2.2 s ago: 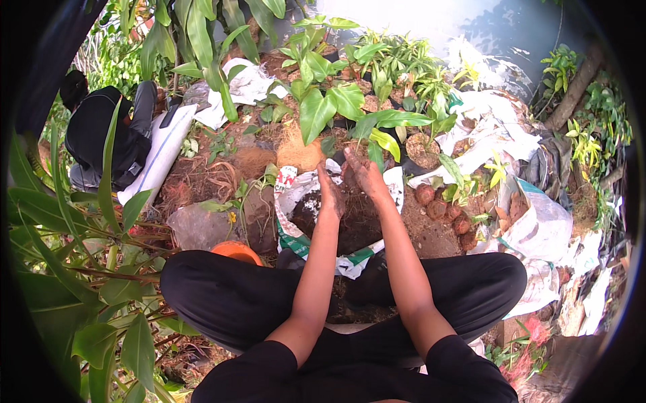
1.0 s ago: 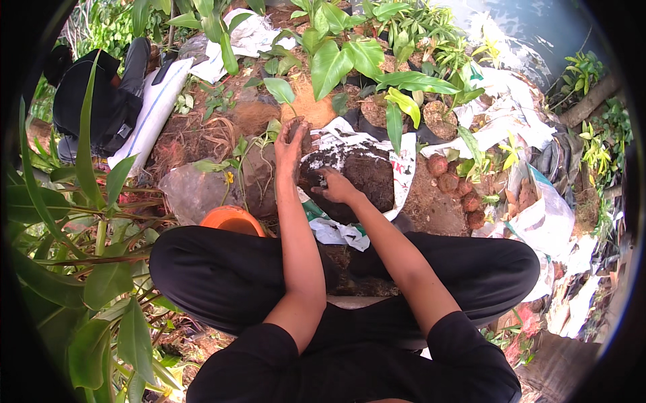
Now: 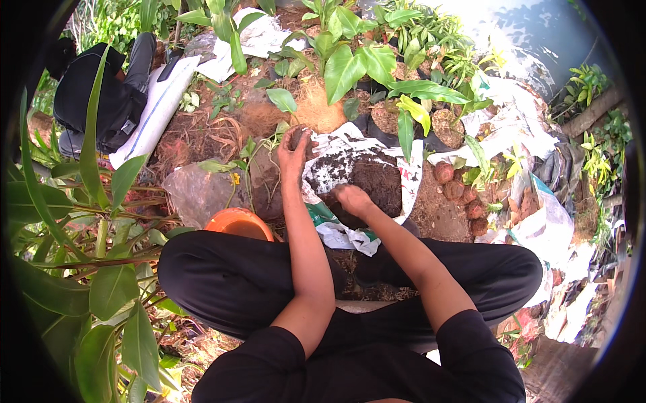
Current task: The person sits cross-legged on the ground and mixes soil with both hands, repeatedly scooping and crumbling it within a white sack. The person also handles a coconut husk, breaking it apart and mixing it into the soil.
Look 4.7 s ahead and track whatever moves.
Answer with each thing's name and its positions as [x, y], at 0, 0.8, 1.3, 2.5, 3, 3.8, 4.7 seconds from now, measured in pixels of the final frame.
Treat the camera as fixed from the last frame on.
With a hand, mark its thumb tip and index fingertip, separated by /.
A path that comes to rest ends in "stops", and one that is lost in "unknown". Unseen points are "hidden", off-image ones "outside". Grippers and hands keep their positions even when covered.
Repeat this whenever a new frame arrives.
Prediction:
seedling with soil root ball: [299, 140] [285, 145] [252, 164] [188, 202] [185, 218] [191, 217] [292, 151]
left hand: [307, 133]/[302, 128] [291, 135]/[287, 131] [261, 154]/[255, 148] [193, 194]/[191, 191] [190, 210]/[190, 210] [195, 208]/[193, 209] [305, 146]/[302, 143]
right hand: [341, 198]/[335, 195] [345, 179]/[340, 174] [330, 172]/[330, 169] [223, 188]/[218, 199] [241, 215]/[232, 224] [246, 220]/[240, 226] [323, 144]/[320, 155]

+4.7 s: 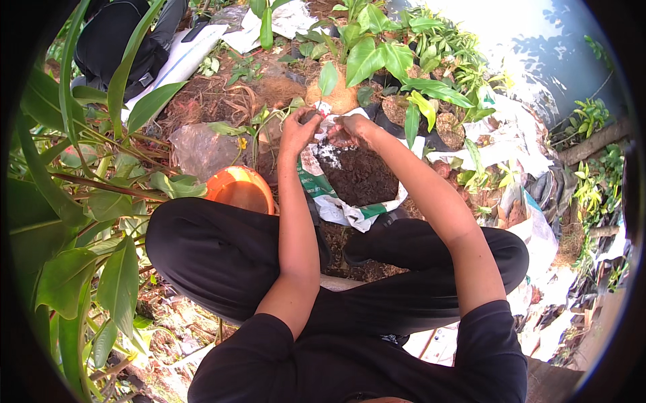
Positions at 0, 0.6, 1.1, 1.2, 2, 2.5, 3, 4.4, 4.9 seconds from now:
seedling with soil root ball: [308, 119] [311, 142] [310, 147] [311, 147] [309, 144] [303, 148] [312, 140] [327, 126] [340, 122]
left hand: [321, 116]/[318, 114] [324, 139]/[322, 141] [321, 141]/[320, 142] [321, 141]/[320, 141] [318, 139]/[316, 138] [311, 141]/[309, 138] [320, 132]/[320, 128] [337, 125]/[336, 117] [346, 116]/[345, 108]
right hand: [336, 120]/[332, 129] [345, 165]/[344, 163] [336, 195]/[339, 162] [334, 195]/[338, 168] [335, 164]/[341, 156] [327, 186]/[321, 175] [355, 154]/[348, 145] [349, 147]/[352, 146] [367, 139]/[356, 143]

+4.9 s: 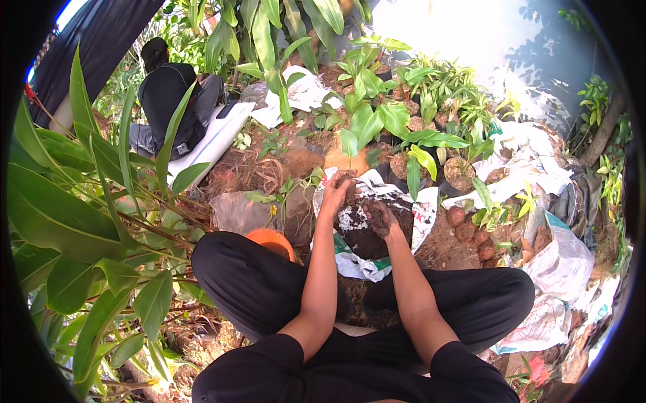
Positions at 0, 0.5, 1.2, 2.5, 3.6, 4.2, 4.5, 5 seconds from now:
clump of dark soil: [373, 215] [374, 214] [377, 206] [374, 207] [375, 199] [376, 193] stops
right hand: [378, 197]/[369, 203] [381, 195]/[376, 208] [384, 188]/[374, 194] [371, 200]/[372, 201] [368, 203]/[378, 195] [370, 195]/[370, 192] [368, 194]/[370, 189] [378, 180]/[372, 182]

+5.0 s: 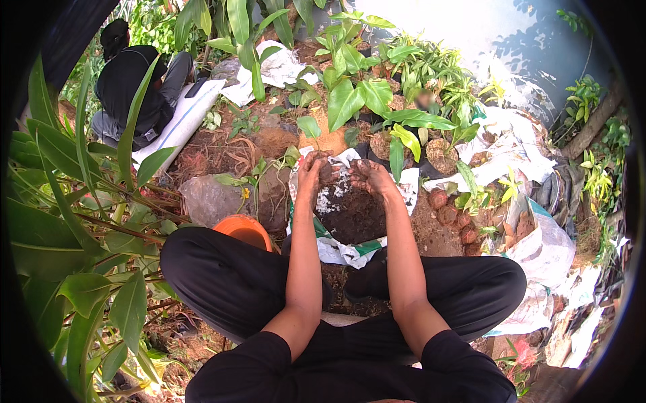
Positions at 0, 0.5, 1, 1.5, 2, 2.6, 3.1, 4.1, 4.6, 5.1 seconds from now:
seedling with soil root ball: [324, 170] [324, 168] [327, 168] [328, 166] [337, 168] [340, 170] [336, 171] [345, 169] [333, 175] [344, 167]
clump of dark soil: [358, 172] [357, 167] [362, 157] hidden hidden hidden hidden hidden hidden hidden
left hand: [320, 158]/[322, 153] [321, 157]/[321, 151] [324, 156]/[328, 153] [326, 153]/[330, 143] [340, 157]/[341, 151] [322, 153]/[326, 152] [316, 151]/[335, 148] [300, 157]/[333, 148] [303, 165]/[325, 158] [313, 154]/[345, 150]
right hand: [358, 161]/[352, 163] [363, 152]/[351, 158] [356, 153]/[353, 151] [331, 161]/[339, 144] [361, 145]/[352, 141] [338, 155]/[335, 159] [337, 154]/[333, 160] [344, 152]/[340, 154] [326, 163]/[327, 170] [336, 161]/[337, 156]

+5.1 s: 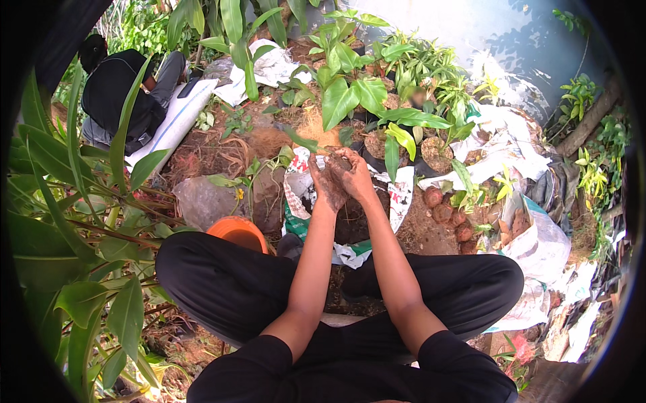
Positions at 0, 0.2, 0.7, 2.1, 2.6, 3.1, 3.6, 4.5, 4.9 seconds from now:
seedling with soil root ball: [339, 167] [332, 170] [336, 162] [295, 170] [304, 170] [283, 174] [280, 175] [273, 172] [268, 178]
left hand: [308, 154]/[340, 149] [301, 158]/[320, 150] [318, 154]/[331, 148] [274, 154]/[289, 156] [283, 154]/[299, 157] [264, 158]/[278, 156] [261, 161]/[274, 160] [248, 164]/[264, 158] [250, 166]/[263, 163]
right hand: [331, 161]/[332, 156] [325, 162]/[324, 161] [339, 155]/[339, 150] [352, 196]/[351, 188] [354, 189]/[352, 190] [353, 201]/[367, 187] [330, 234]/[325, 215] [318, 213]/[312, 205] [314, 222]/[308, 213]

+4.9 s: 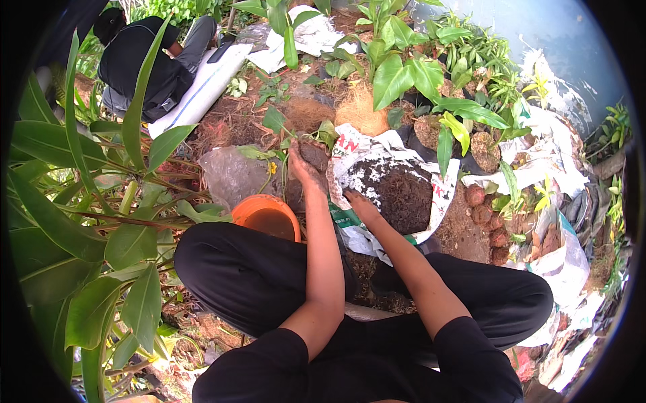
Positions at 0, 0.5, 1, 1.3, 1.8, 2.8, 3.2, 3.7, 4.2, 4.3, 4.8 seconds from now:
seedling with soil root ball: [313, 155] [321, 151] [319, 148] [330, 147] [336, 147] stops
left hand: [294, 140]/[309, 138] [297, 139]/[307, 129] [299, 133]/[312, 127] [305, 130]/[320, 130] [310, 129]/[326, 131] [317, 130]/[331, 133] [314, 131]/[329, 134] [314, 131]/[331, 134] [314, 131]/[331, 132] [310, 133]/[333, 132] [311, 132]/[338, 131]
right hand: [353, 205]/[348, 194] [368, 210]/[363, 203] [394, 172]/[387, 171] [398, 173]/[392, 168] [398, 169]/[392, 164] [396, 166]/[384, 174] [397, 168]/[386, 175] [406, 169]/[385, 175] [400, 170]/[393, 182] [399, 171]/[396, 185] [395, 168]/[388, 168]

